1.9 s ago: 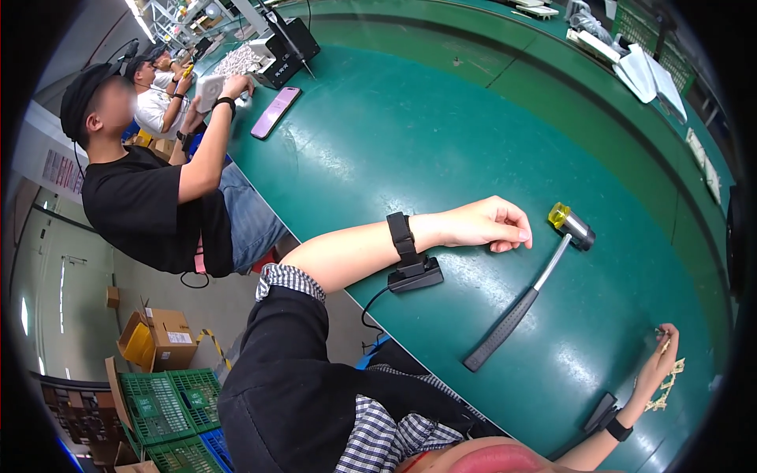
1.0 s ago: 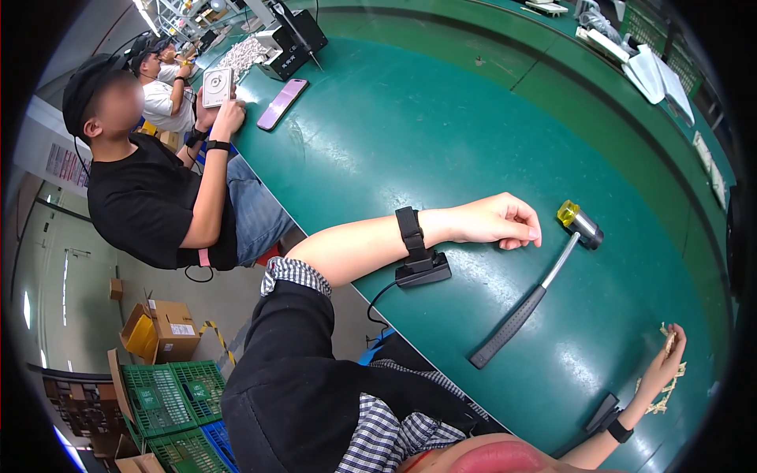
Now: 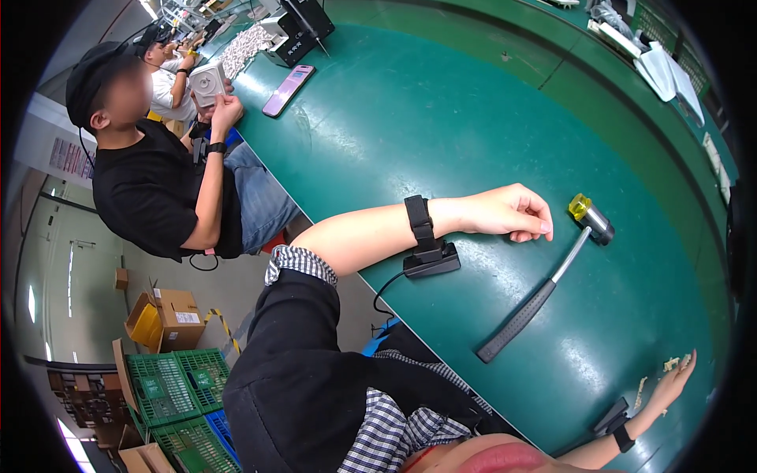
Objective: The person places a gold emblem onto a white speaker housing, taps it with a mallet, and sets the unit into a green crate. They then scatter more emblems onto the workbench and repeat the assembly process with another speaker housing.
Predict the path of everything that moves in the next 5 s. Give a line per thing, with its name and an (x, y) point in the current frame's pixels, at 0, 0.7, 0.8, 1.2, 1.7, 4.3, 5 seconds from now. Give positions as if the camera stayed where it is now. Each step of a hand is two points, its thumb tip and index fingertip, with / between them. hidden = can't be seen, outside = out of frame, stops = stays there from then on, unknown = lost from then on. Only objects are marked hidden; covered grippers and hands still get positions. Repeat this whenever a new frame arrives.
left hand: (548, 230)/(544, 240) (552, 239)/(548, 250) (535, 232)/(530, 241) (540, 223)/(532, 229) (530, 219)/(529, 229) (527, 207)/(527, 217) (525, 209)/(525, 218)
right hand: (688, 359)/(698, 349) (666, 364)/(680, 350) (656, 355)/(672, 333) (662, 353)/(676, 344) unknown

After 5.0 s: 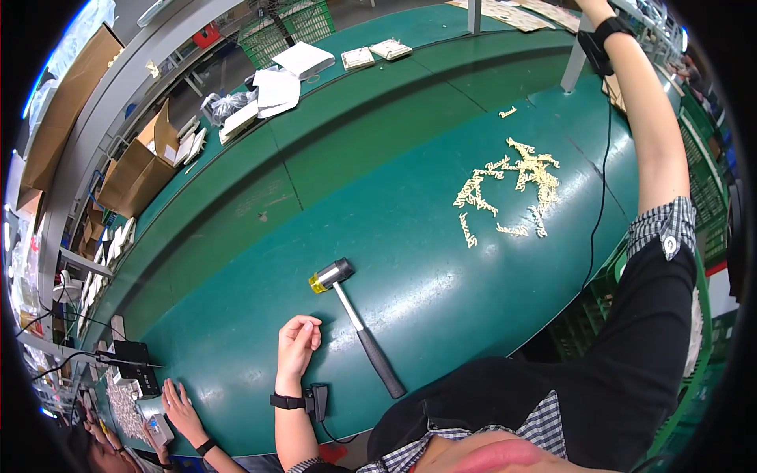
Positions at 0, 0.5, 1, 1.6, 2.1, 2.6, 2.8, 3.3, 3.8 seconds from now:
bunch of gold emblems: hidden hidden hidden outside outside (569, 42) (514, 135) (506, 161) (506, 161)
right hand: outside (552, 100)/(550, 88) (565, 16)/(565, 4) outside outside (603, 48)/(604, 43) (592, 104)/(594, 99) (543, 125)/(548, 117) (517, 103)/(498, 94)

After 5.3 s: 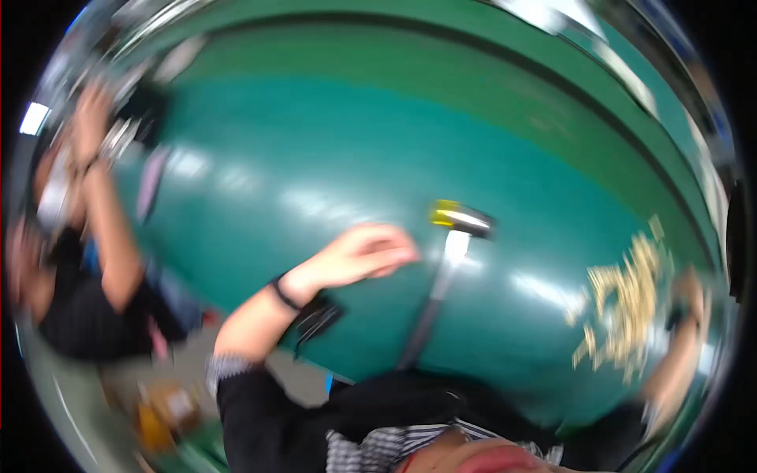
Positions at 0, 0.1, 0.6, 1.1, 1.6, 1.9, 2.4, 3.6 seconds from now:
left hand: (411, 254)/(418, 261) (396, 254)/(402, 261) (399, 254)/(400, 260) (432, 255)/(435, 264) (435, 246)/(438, 256) (439, 251)/(443, 260) stops
right hand: (676, 284)/(678, 284) (672, 281)/(674, 281) (655, 218)/(658, 219) (686, 216)/(685, 213) (691, 323)/(702, 310) (648, 312)/(661, 304) (578, 271)/(589, 261) (587, 270)/(590, 259)

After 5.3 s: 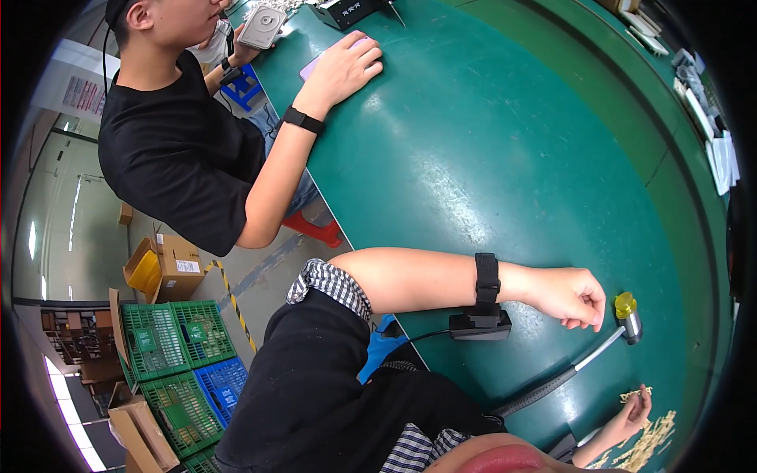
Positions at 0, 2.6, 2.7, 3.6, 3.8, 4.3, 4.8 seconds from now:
gold script emblem: (634, 394) hidden hidden (632, 383) (629, 379) (628, 385) (631, 385)

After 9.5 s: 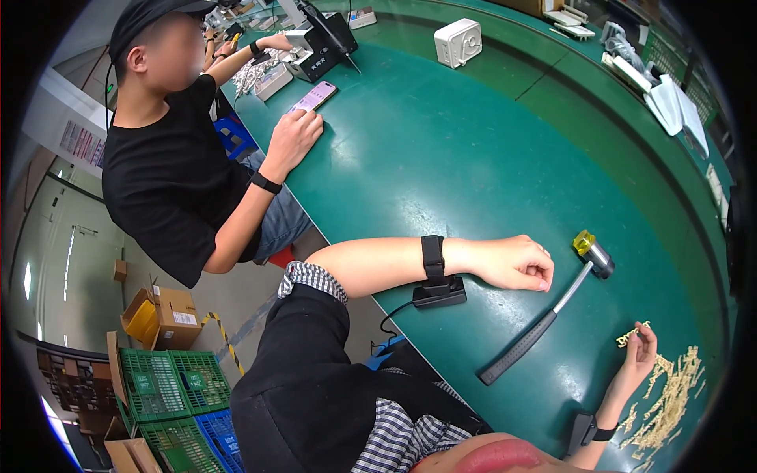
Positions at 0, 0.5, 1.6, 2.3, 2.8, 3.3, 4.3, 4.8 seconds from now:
gold script emblem: (632, 332) hidden (630, 332) (631, 333) (631, 333) (632, 334) (620, 323) (585, 321)

